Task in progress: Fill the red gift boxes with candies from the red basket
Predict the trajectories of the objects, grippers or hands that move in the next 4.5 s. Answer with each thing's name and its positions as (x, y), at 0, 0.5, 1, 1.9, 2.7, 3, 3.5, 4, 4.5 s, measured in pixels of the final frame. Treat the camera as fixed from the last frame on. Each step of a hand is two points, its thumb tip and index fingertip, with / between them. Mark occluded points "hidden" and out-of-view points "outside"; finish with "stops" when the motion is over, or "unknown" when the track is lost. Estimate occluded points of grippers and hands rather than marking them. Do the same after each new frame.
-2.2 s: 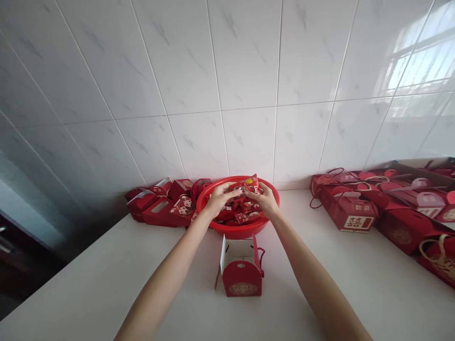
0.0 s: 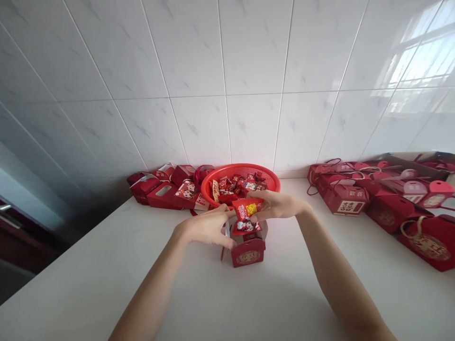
red gift box with gold emblem and cord handles: (247, 247) (248, 247) (249, 248) (247, 247) (249, 246) (248, 246) (252, 239) (258, 236) (307, 229)
handful of candies with red and yellow packet: (247, 213) (245, 229) (244, 233) hidden hidden hidden hidden hidden hidden
left hand: (235, 248)/(241, 222) (233, 251)/(240, 219) (234, 252)/(243, 218) (244, 236)/(252, 217) (240, 237)/(234, 232) (239, 240)/(233, 230) (242, 203)/(244, 195) (258, 211)/(264, 187) (259, 218)/(262, 196)
right hand: (249, 223)/(247, 212) (252, 235)/(242, 225) (252, 239)/(246, 237) (254, 249)/(252, 238) (264, 235)/(263, 233) (262, 233)/(266, 226) (252, 204)/(255, 202) (253, 211)/(258, 217) (322, 195)/(329, 202)

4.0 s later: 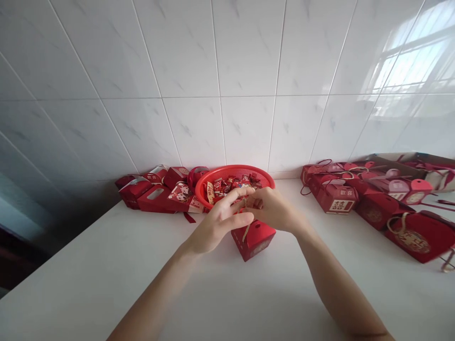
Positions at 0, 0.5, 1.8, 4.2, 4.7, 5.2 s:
red gift box with gold emblem and cord handles: (254, 238) (301, 229) (363, 218) stops
tall red tapered gift box: (156, 200) (156, 200) (156, 200) hidden (244, 215) (277, 249)
left hand: (254, 212)/(259, 189) (255, 219)/(258, 197) (269, 262)/(266, 271) unknown
right hand: (249, 212)/(254, 218) (316, 195)/(322, 202) (268, 250)/(266, 256) (267, 243)/(263, 243) (265, 195)/(261, 192) (266, 205)/(259, 206)

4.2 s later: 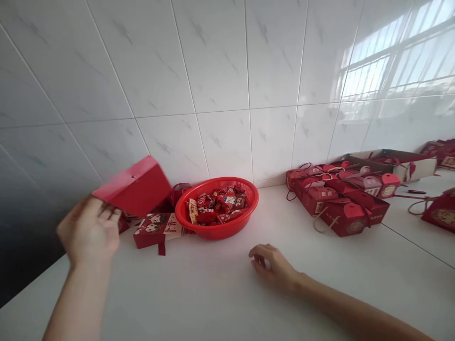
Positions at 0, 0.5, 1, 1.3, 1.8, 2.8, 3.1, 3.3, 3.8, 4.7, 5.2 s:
tall red tapered gift box: hidden (217, 234) (255, 268) (242, 271) (230, 270) (228, 243) stops
right hand: (255, 260)/(250, 261) (238, 209)/(236, 207) (246, 219)/(238, 222) (239, 231)/(236, 233) (236, 235)/(233, 231) (234, 239)/(231, 226) (225, 216)/(240, 220) (226, 220)/(238, 218) (227, 218)/(231, 218) (226, 221)/(228, 209) (226, 221)/(225, 207)

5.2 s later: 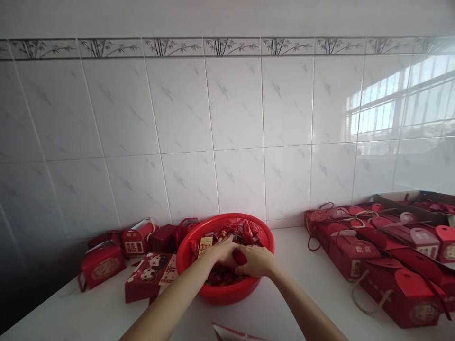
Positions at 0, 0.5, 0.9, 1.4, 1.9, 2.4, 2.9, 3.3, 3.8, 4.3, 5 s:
right hand: (236, 273)/(236, 252) (236, 272)/(239, 254) (236, 272)/(238, 253) (236, 269)/(238, 250) (237, 270)/(236, 243) (237, 270)/(238, 254) (238, 268)/(241, 260) (238, 268)/(241, 260) (238, 269)/(240, 262) (230, 254)/(241, 259) (241, 253)/(241, 256)

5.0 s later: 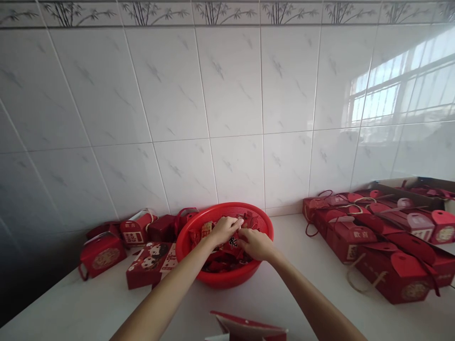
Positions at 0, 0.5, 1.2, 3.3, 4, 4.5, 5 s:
handful of red wrapped candies: (237, 240) (236, 239) (235, 243) (235, 244) (237, 242) (241, 233) (244, 217)
left hand: (245, 218)/(237, 233) (242, 216)/(238, 230) (222, 231)/(222, 225) unknown
right hand: (240, 241)/(240, 243) (231, 244)/(240, 249) (236, 254)/(241, 252) (237, 251)/(239, 250) (237, 247)/(241, 247) (239, 240)/(241, 236) (246, 218)/(248, 217)

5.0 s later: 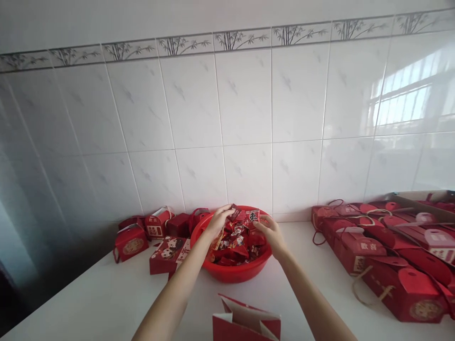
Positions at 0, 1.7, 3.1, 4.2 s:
handful of red wrapped candies: (251, 219) (259, 220) (256, 220) (263, 220)
left hand: (232, 210)/(237, 206) (238, 255)/(244, 237) (245, 229)/(246, 210) (240, 244)/(245, 239)

